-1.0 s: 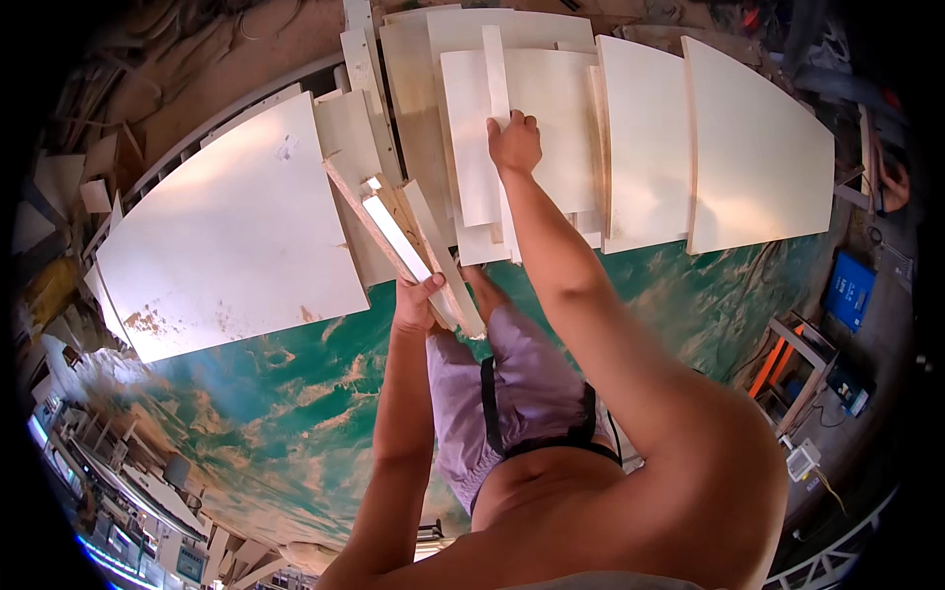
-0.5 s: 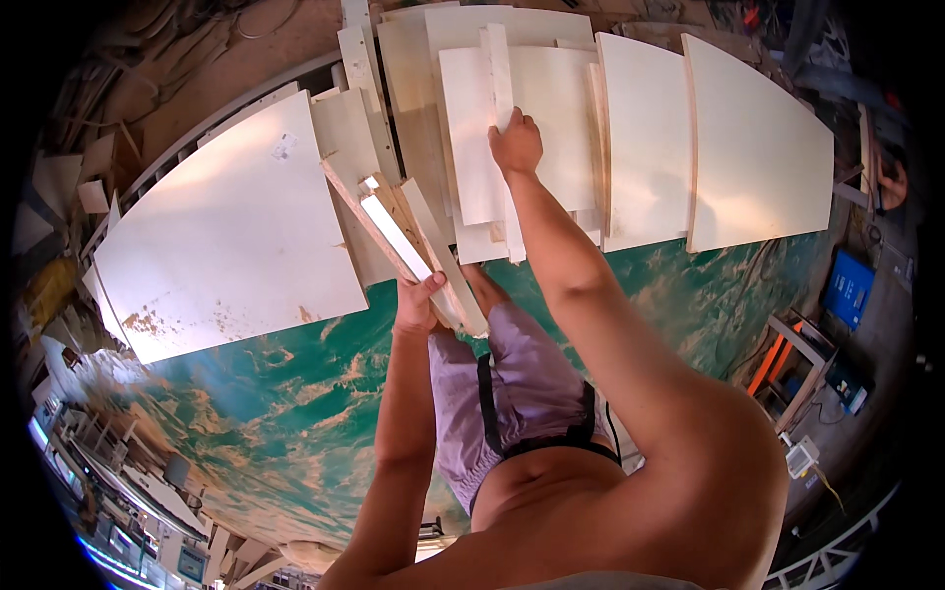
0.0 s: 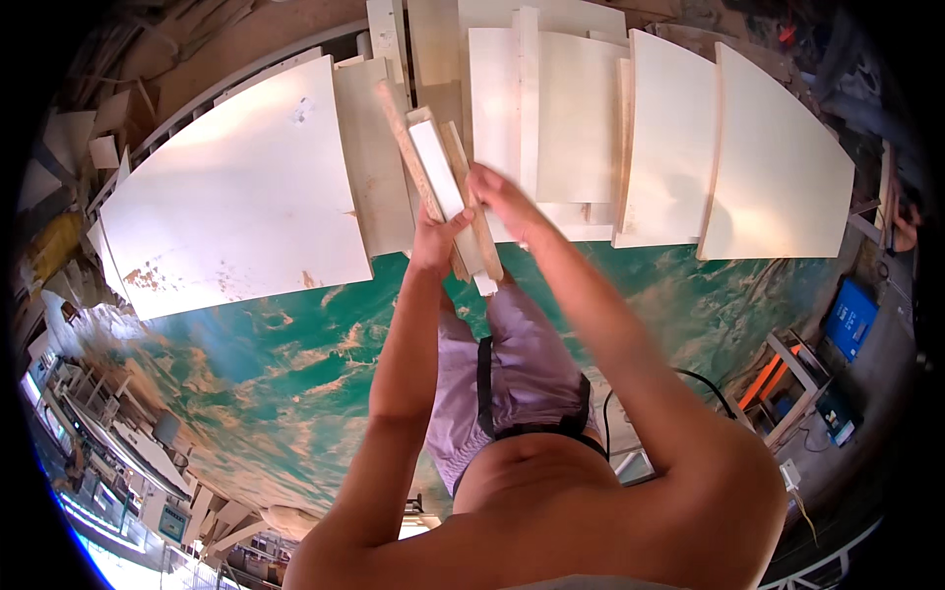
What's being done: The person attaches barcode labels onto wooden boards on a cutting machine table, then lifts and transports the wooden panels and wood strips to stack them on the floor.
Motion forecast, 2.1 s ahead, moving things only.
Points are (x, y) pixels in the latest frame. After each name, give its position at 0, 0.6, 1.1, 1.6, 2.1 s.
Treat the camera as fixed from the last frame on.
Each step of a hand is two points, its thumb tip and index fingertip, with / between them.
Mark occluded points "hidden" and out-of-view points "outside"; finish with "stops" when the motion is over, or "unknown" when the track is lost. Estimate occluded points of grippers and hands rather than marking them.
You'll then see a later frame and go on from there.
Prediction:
bundle of wood strips: (450, 199) (573, 201) (602, 247) (564, 225) (571, 213)
wood strip with brown edge: hidden (500, 116) (518, 112) (529, 110) (529, 110)
left hand: (465, 210)/(457, 190) (524, 168)/(510, 178) (534, 143)/(504, 116) (577, 204)/(558, 192) (541, 165)/(523, 156)
right hand: (466, 177)/(472, 162) (571, 201)/(578, 176) (603, 250)/(605, 225) (563, 235)/(575, 197) (579, 212)/(585, 182)

